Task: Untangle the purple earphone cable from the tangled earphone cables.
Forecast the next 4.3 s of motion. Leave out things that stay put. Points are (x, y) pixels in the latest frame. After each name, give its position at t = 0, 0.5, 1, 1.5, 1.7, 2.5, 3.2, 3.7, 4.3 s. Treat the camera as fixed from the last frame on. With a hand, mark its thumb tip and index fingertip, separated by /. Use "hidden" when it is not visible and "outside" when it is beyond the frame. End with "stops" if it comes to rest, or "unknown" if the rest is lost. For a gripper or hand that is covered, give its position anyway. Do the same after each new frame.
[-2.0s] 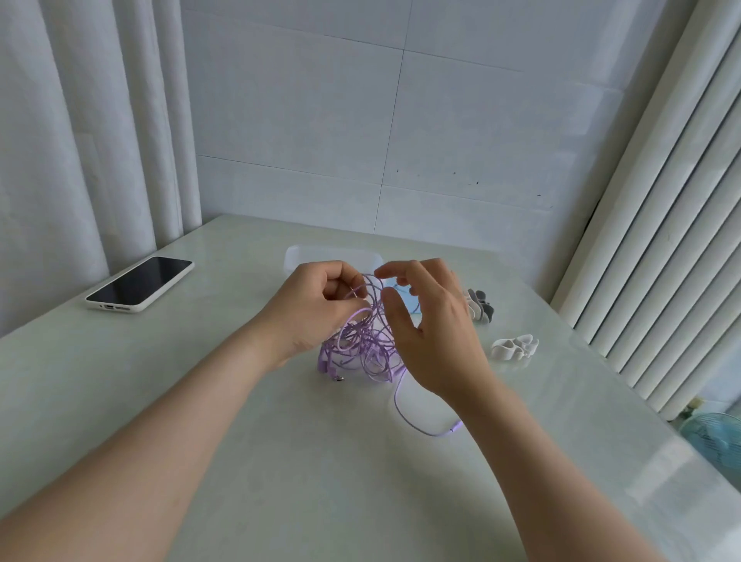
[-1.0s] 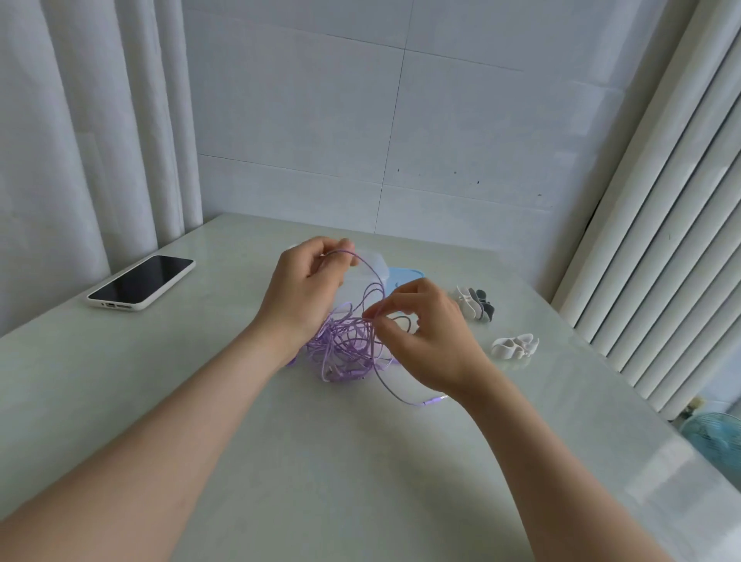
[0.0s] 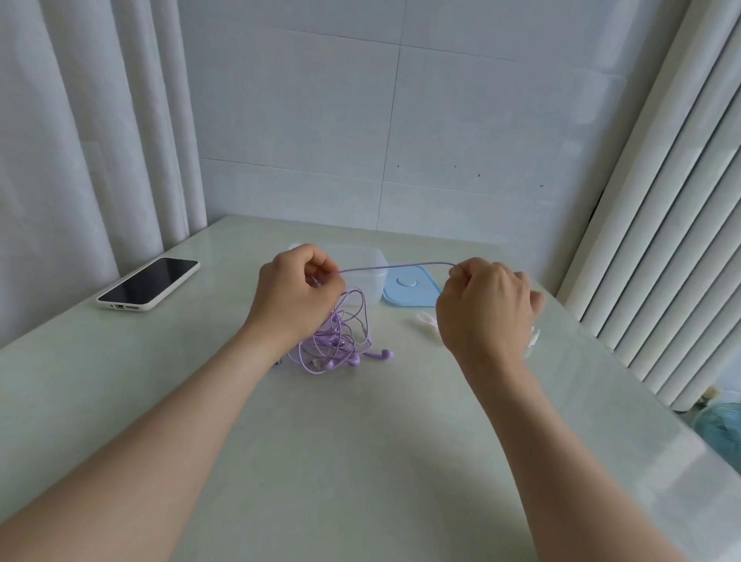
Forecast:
tangled purple earphone cables: (332, 336) (343, 344) (343, 335) (338, 326) (348, 326) (356, 321) (358, 324) (360, 321) (359, 331)
left hand: (336, 278)/(337, 275) (364, 263)/(361, 293) (332, 251)/(336, 279) (314, 255)/(321, 286) (316, 252)/(323, 282) (343, 292)/(332, 271) (324, 276)/(316, 253) (332, 272)/(294, 243) (341, 279)/(342, 264)
right hand: (472, 275)/(454, 281) (438, 251)/(428, 245) (437, 279)/(431, 258) (335, 341)/(372, 346) (377, 309)/(385, 323) (392, 300)/(390, 315) (402, 301)/(387, 296) (413, 304)/(390, 301) (393, 311)/(378, 296)

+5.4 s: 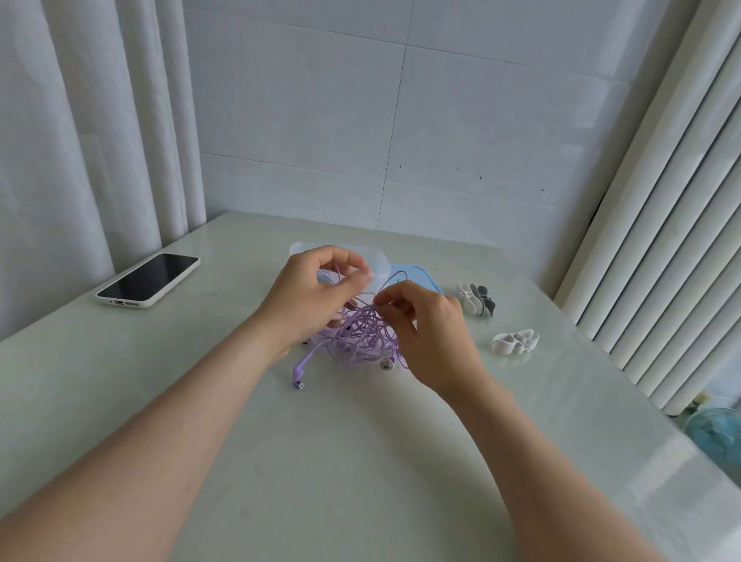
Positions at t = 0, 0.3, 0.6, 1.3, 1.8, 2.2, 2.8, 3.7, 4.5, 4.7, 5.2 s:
tangled purple earphone cables: (364, 335) (371, 331) (371, 316) (350, 313) (342, 320) (334, 324) (336, 316) (338, 318) (352, 323) (354, 320) (346, 325)
left hand: (369, 270)/(367, 267) (394, 303)/(384, 294) (362, 290)/(360, 279) (306, 280)/(337, 284) (318, 265)/(330, 279) (344, 275)/(322, 272) (327, 268)/(309, 271) (309, 277)/(293, 286) (340, 280)/(333, 287) (338, 274)/(324, 286) (295, 285)/(291, 294)
right hand: (385, 306)/(377, 304) (402, 291)/(397, 293) (407, 288)/(399, 287) (444, 280)/(442, 269) (368, 324)/(369, 343) (358, 311)/(364, 327) (447, 263)/(448, 267) (454, 278)/(449, 271) (391, 304)/(379, 309) (417, 286)/(404, 293) (474, 269)/(464, 263)

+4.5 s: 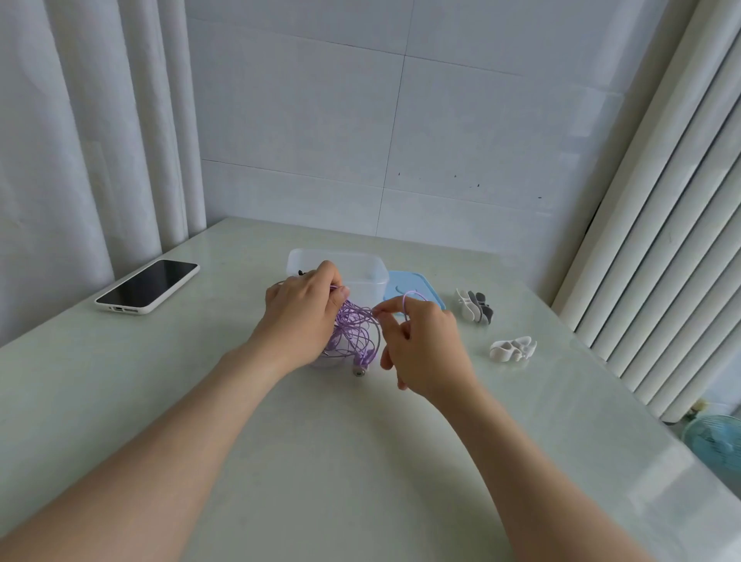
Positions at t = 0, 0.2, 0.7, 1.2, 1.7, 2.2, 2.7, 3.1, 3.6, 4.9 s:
tangled purple earphone cables: (351, 330) (353, 327) (344, 332) (350, 339) (350, 339) (362, 343) (364, 341) (364, 346) (370, 358) (361, 352)
left hand: (338, 287)/(332, 294) (337, 281)/(323, 293) (295, 292)/(290, 301) (345, 300)/(346, 305) (340, 285)/(336, 300) (377, 308)/(378, 304) (337, 304)/(347, 322) (316, 311)/(349, 325) (368, 341)/(360, 337) (362, 312)/(364, 313)
right hand: (390, 312)/(377, 316) (415, 293)/(402, 300) (471, 277)/(462, 271) (477, 262)/(460, 279) (485, 287)/(486, 327) (390, 303)/(374, 295) (421, 303)/(401, 304) (406, 318)/(385, 323) (400, 321)/(414, 352) (392, 323)/(387, 345)

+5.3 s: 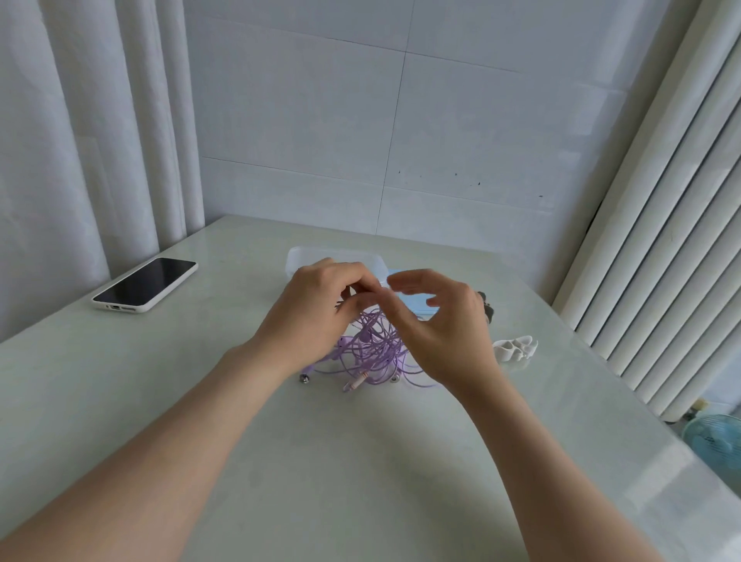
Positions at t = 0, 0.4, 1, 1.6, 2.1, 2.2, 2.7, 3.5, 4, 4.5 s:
tangled purple earphone cables: (368, 349) (365, 347) (372, 341) (366, 344) (374, 347) (375, 347) (375, 350) (374, 349) (397, 333) (403, 327)
left hand: (376, 297)/(379, 293) (341, 258)/(346, 264) (359, 292)/(356, 282) (328, 243)/(338, 260) (393, 312)/(384, 307) (383, 288)/(378, 295) (332, 243)/(317, 249) (328, 251)/(336, 260) (332, 287)/(344, 285) (364, 318)/(356, 299)
right hand: (381, 290)/(388, 284) (388, 318)/(380, 319) (401, 295)/(394, 296) (393, 315)/(388, 318) (408, 300)/(398, 296) (407, 300)/(398, 297) (415, 326)/(395, 320) (408, 306)/(394, 302) (455, 307)/(414, 292) (457, 303)/(422, 285)

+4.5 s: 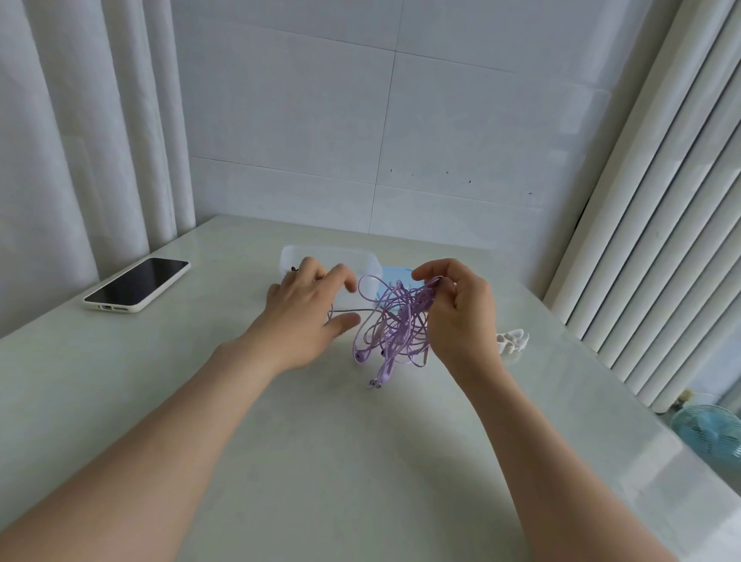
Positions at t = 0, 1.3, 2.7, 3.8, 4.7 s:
tangled purple earphone cables: (397, 322) (384, 332) (371, 317) (368, 324) (366, 324)
left hand: (359, 314)/(350, 295) (376, 302)/(369, 319) (331, 277)/(327, 287) (331, 279)/(326, 291) (319, 266)/(322, 275)
right hand: (449, 297)/(415, 280) (427, 285)/(409, 274) (457, 280)/(453, 275) (481, 258)/(446, 274) (435, 289)/(430, 305)

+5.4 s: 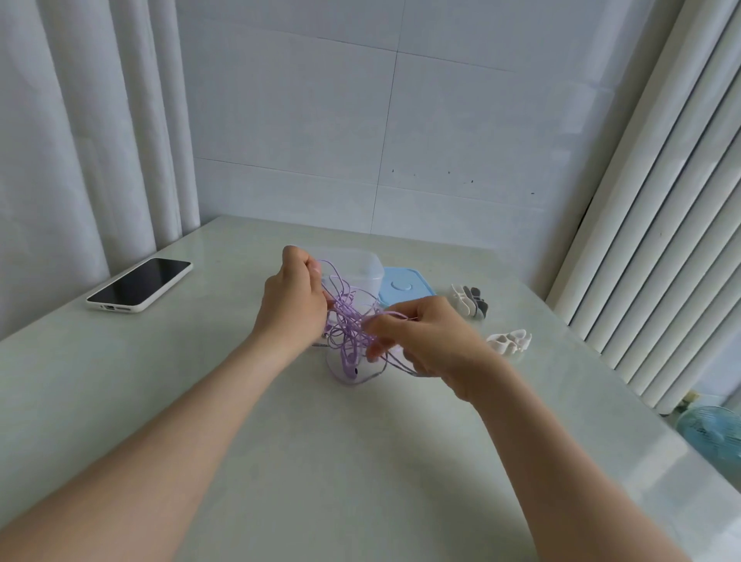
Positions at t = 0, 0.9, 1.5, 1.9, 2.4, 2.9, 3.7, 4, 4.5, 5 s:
tangled purple earphone cables: (351, 327) (352, 313) (352, 333) (346, 332) (366, 327) (370, 314) (373, 314) (376, 307) (387, 310) (380, 317)
left hand: (307, 265)/(310, 271) (287, 259)/(281, 272) (298, 264)/(291, 274) (312, 263)/(297, 274) (340, 278)/(345, 320) (364, 331)/(351, 310) (373, 314)/(374, 321) (359, 319)/(373, 307) (384, 315)/(356, 311) (381, 305)/(391, 297)
right hand: (370, 323)/(372, 340) (480, 283)/(471, 250) (433, 312)/(417, 312) (353, 360)/(370, 353) (389, 326)/(384, 335) (374, 325)/(377, 336) (400, 327)/(382, 340) (386, 314)/(384, 318) (414, 302)/(401, 310) (401, 304)/(394, 311)

